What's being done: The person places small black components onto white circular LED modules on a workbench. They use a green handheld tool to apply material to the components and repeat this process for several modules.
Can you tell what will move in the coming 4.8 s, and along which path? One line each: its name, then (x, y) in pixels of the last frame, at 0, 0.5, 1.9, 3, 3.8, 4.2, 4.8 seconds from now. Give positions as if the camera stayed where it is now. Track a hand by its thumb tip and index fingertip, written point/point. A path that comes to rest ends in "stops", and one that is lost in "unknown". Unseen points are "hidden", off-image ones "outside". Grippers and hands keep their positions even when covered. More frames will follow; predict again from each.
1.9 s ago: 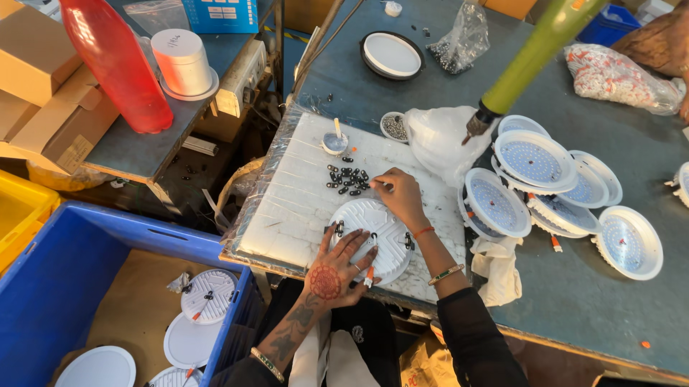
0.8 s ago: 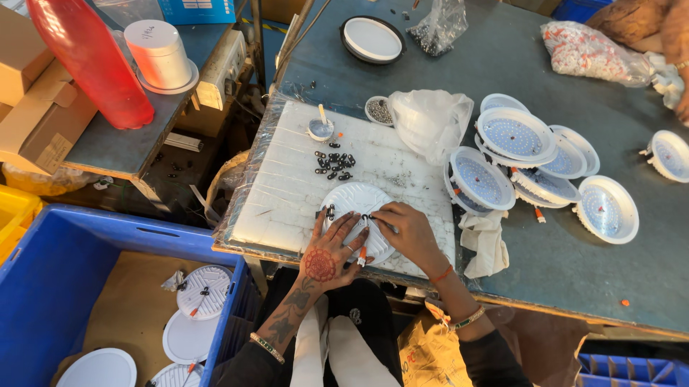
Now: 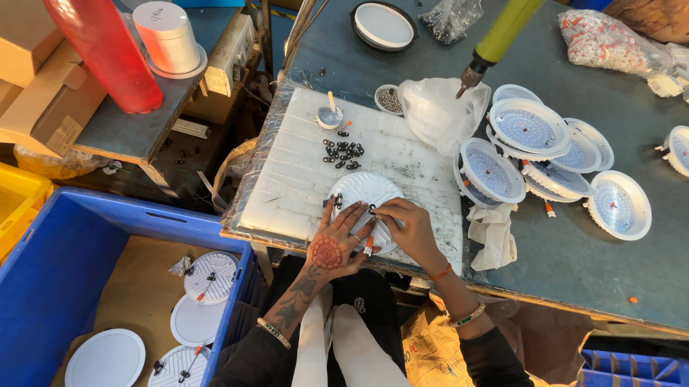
green hanging electric screwdriver: (506, 30) (506, 30) outside (432, 156) (428, 162) (444, 149) (433, 158)
right hand: (383, 218)/(375, 210) (380, 214)/(373, 211) outside (457, 170)/(409, 161) (449, 178)/(402, 167) (469, 166)/(416, 156) (457, 173)/(405, 164)

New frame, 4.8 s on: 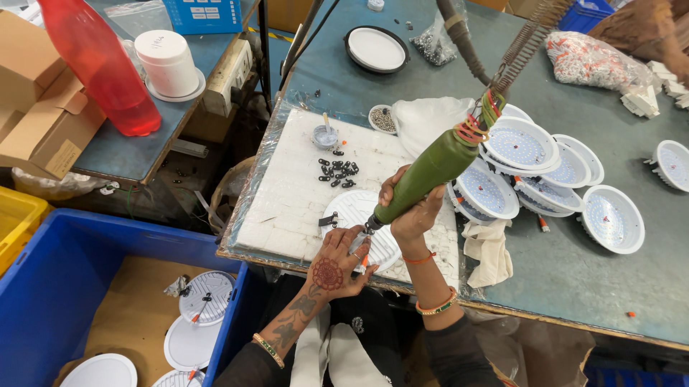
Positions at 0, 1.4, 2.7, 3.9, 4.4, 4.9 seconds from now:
green hanging electric screwdriver: (426, 176) (426, 178) (439, 167) (419, 175) (429, 172) (427, 175)
right hand: (450, 192)/(399, 182) (443, 196)/(402, 183) (462, 179)/(412, 176) (439, 190)/(391, 184) (452, 186)/(402, 182) (448, 190)/(399, 184)

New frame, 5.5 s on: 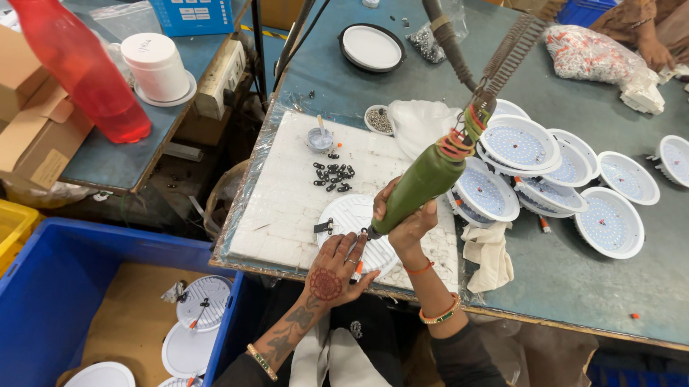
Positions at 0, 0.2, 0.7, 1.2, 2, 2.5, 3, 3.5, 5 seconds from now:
green hanging electric screwdriver: (420, 187) (424, 189) (423, 206) (415, 176) (408, 175) (415, 186) (418, 188) (417, 186) (435, 152)
right hand: (440, 205)/(390, 194) (445, 206)/(395, 197) (439, 219)/(390, 206) (436, 192)/(392, 187) (433, 191)/(387, 185) (435, 204)/(387, 193) (438, 206)/(390, 193) (437, 204)/(389, 193) (465, 169)/(416, 165)

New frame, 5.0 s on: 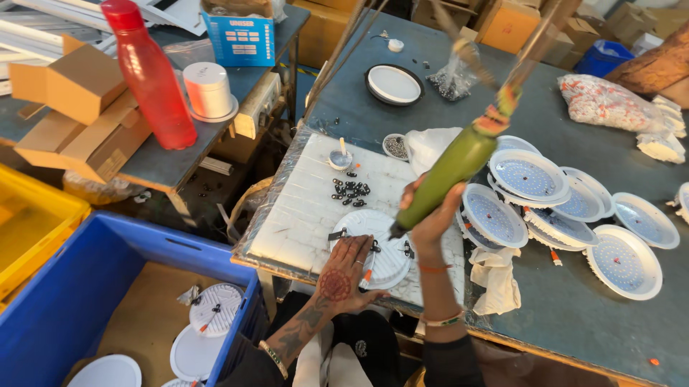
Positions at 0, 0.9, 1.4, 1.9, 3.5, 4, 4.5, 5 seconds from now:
white round LED module with ribbed back: (370, 249) (340, 195) (337, 240) (145, 345) hidden hidden hidden hidden
green hanging electric screwdriver: (446, 176) (567, 198) (528, 140) hidden (494, 45) stops
white round module with exposed LEDs: (527, 175) (527, 175) (527, 175) (527, 175) (527, 175) (527, 175) (527, 174) (630, 206)
left hand: (386, 296)/(368, 237) (315, 176)/(313, 180) (278, 241)/(283, 228) (88, 384)/(120, 372) (214, 284)/(199, 270) (319, 233)/(318, 219) (315, 239)/(319, 229) (317, 242)/(322, 231)
right hand: (470, 189)/(425, 183) (545, 180)/(490, 178) (500, 167)/(496, 147) (346, 194)/(352, 184) (318, 244)/(316, 242) (520, 243)/(519, 237) (492, 182)/(494, 180) (669, 241)/(666, 234)

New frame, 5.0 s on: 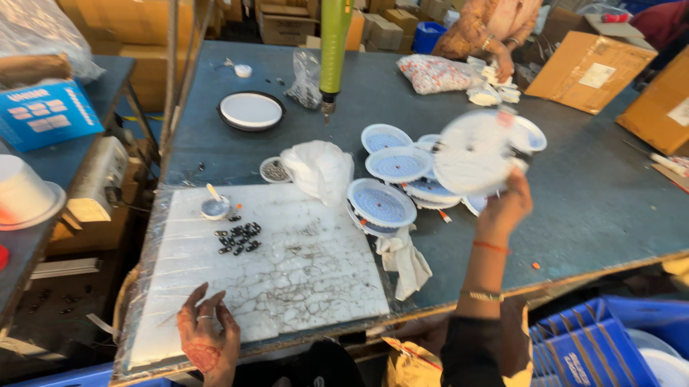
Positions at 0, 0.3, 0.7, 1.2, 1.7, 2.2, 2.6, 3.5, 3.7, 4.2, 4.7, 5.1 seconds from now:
white round module with exposed LEDs: (475, 154) (511, 229) (483, 266) (482, 260) (369, 245) (281, 289) (283, 289) (288, 289) stops
white wiping cloth: (404, 261) (404, 261) (404, 261) (404, 261) (404, 261) (404, 261) (402, 251) (286, 263) (262, 258) (290, 258) (311, 261) (277, 268)
left hand: (221, 307)/(222, 293) (222, 306)/(224, 294) (223, 305)/(225, 295) (222, 305)/(224, 294) (221, 302)/(218, 289) (221, 301)/(215, 288) (236, 269)/(222, 263) (245, 277)/(245, 271) stops
right hand: (508, 171)/(505, 167) (554, 248)/(551, 241) (524, 281)/(524, 274) (512, 272)/(513, 266) (389, 289)/(380, 282) (338, 305)/(338, 286) (385, 261)/(389, 240) (303, 262)/(298, 253) (284, 288)/(260, 280) (320, 271)/(298, 267) (314, 299)/(297, 285) (286, 294)/(262, 282)

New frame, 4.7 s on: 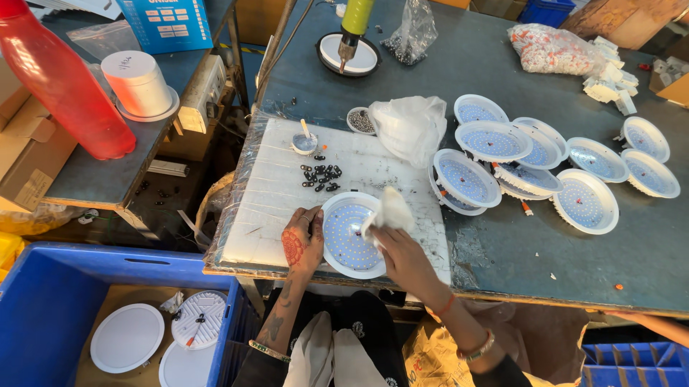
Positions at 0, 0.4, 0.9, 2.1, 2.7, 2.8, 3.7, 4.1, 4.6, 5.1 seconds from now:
white wiping cloth: (389, 215) (356, 215) (396, 229) (410, 259) (431, 251) (413, 244) (369, 249) (401, 215) (446, 202) (424, 179)
left hand: (319, 212)/(320, 207) (319, 213)/(320, 207) (318, 210)/(316, 198) (357, 258)/(357, 207) (410, 274)/(394, 228) (405, 254)/(394, 221) (342, 223)/(372, 223) (370, 252)/(376, 236) (372, 229)/(378, 193) (346, 236)/(381, 199)
right hand: (379, 252)/(367, 234) (355, 239)/(337, 223) (410, 235)/(395, 223) (367, 256)/(369, 256) (421, 231)/(407, 213) (408, 240)/(395, 221) (356, 255)/(360, 245) (396, 209)/(383, 226) (405, 220)/(405, 194) (427, 192)/(417, 195)

